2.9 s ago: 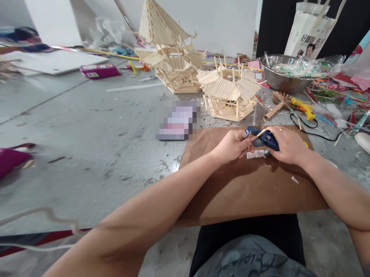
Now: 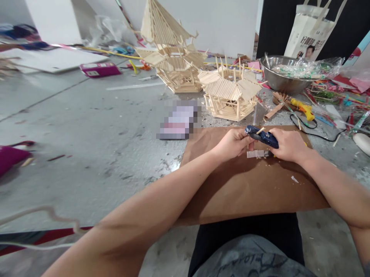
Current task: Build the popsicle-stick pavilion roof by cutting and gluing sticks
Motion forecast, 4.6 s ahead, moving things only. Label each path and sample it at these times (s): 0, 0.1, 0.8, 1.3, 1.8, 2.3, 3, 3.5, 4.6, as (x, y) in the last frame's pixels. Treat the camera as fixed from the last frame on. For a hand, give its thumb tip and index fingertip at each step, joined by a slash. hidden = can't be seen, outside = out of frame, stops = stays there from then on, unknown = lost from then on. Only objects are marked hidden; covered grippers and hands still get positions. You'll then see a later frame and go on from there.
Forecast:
blue-handled cutting pliers: (266, 137) (266, 136) (270, 132) (266, 127) stops
short wooden stick: (258, 132) (258, 134) (257, 133) (260, 136) (259, 137) (259, 138) (260, 137) (259, 134) (230, 107)
left hand: (259, 137)/(251, 148) (259, 138)/(252, 149) (257, 135)/(255, 145) (258, 138)/(259, 146) (259, 140)/(255, 148) (258, 141)/(252, 149) (255, 140)/(259, 136) (260, 138)/(258, 142) (233, 104)/(233, 105)
right hand: (270, 145)/(269, 136) (270, 144)/(266, 131) (267, 138)/(271, 120) (265, 134)/(259, 130) (262, 138)/(265, 137) (262, 138)/(266, 141) (263, 136)/(263, 139) (259, 136)/(260, 137) (255, 134)/(254, 136)

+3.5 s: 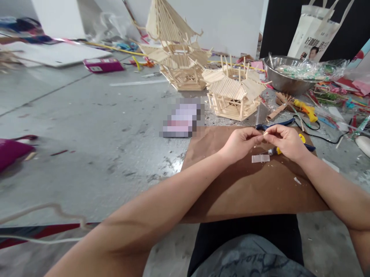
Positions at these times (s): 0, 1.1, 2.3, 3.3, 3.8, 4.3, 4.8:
short wooden stick: (263, 135) (234, 107) (233, 105) stops
left hand: (263, 138)/(261, 142) (237, 104)/(237, 105) (235, 104)/(235, 105) stops
right hand: (263, 136)/(264, 138) (258, 134)/(258, 136) (258, 137)/(258, 139) stops

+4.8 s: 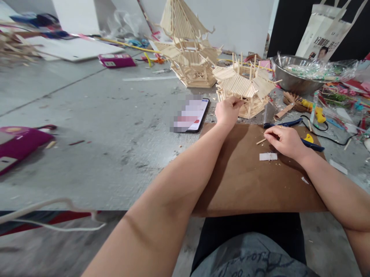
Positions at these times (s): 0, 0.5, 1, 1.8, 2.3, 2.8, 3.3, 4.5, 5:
yellow hot glue gun: (314, 109) (314, 109) (314, 109) (314, 109) (314, 109) (314, 109) (314, 109) hidden (351, 91)
short wooden stick: (241, 101) (241, 101) (241, 101) (242, 111) (260, 122) (258, 126) (267, 131) (263, 132) (262, 130)
left hand: (241, 102)/(241, 103) (241, 102)/(240, 103) (241, 103)/(240, 103) (245, 111)/(244, 112) (260, 127)/(258, 129) (259, 131)/(259, 133) (268, 136)/(266, 139) (267, 136)/(263, 139) (263, 133)/(262, 139)
right hand: (266, 136)/(264, 138) (272, 130)/(270, 132) (289, 121)/(288, 122) (298, 121)/(297, 123) (298, 123)/(295, 124) (287, 132)/(292, 132) (282, 120)/(279, 120) unknown

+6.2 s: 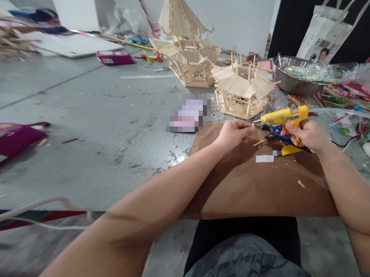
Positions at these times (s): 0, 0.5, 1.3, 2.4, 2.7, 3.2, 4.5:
yellow hot glue gun: (287, 118) (286, 118) (284, 115) (252, 117) stops
short wooden stick: (253, 125) (253, 126) (247, 122) (243, 120) stops
left hand: (254, 129)/(253, 130) (254, 129)/(253, 132) (249, 124)/(247, 127) (245, 122)/(243, 126) stops
right hand: (284, 124)/(284, 128) (283, 125)/(285, 131) (279, 124)/(279, 129) (256, 123)/(259, 114) stops

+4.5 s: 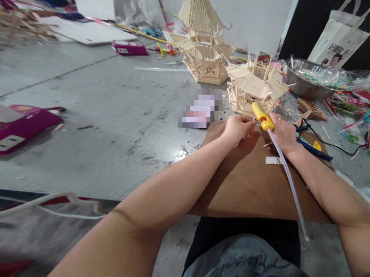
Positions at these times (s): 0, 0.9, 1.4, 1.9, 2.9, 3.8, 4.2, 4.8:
yellow hot glue gun: (263, 117) (263, 117) (264, 116) (264, 116) (266, 118) (272, 119) (283, 113) (283, 113)
short wooden stick: (254, 120) (254, 120) (254, 120) (255, 120) (254, 119) (250, 113) stops
left hand: (256, 122)/(255, 126) (257, 122)/(255, 126) (257, 122)/(255, 125) (256, 122)/(254, 125) (255, 121)/(254, 125) (250, 117)/(249, 117) (252, 115)/(251, 119) (254, 116)/(253, 119)
right hand: (265, 124)/(268, 115) (266, 124)/(268, 115) (266, 124)/(269, 115) (266, 123)/(268, 115) (269, 124)/(271, 115) (270, 127)/(272, 118) (281, 119)/(279, 127) (280, 120)/(280, 129)

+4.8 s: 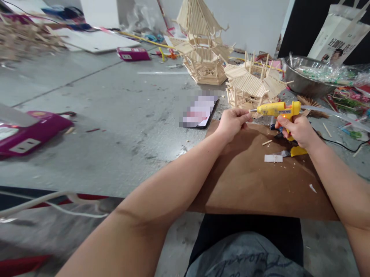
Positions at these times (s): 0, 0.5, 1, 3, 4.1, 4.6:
yellow hot glue gun: (281, 111) (281, 111) (281, 111) hidden (325, 114) (325, 114)
short wooden stick: (250, 112) (250, 112) (250, 112) (255, 115) stops

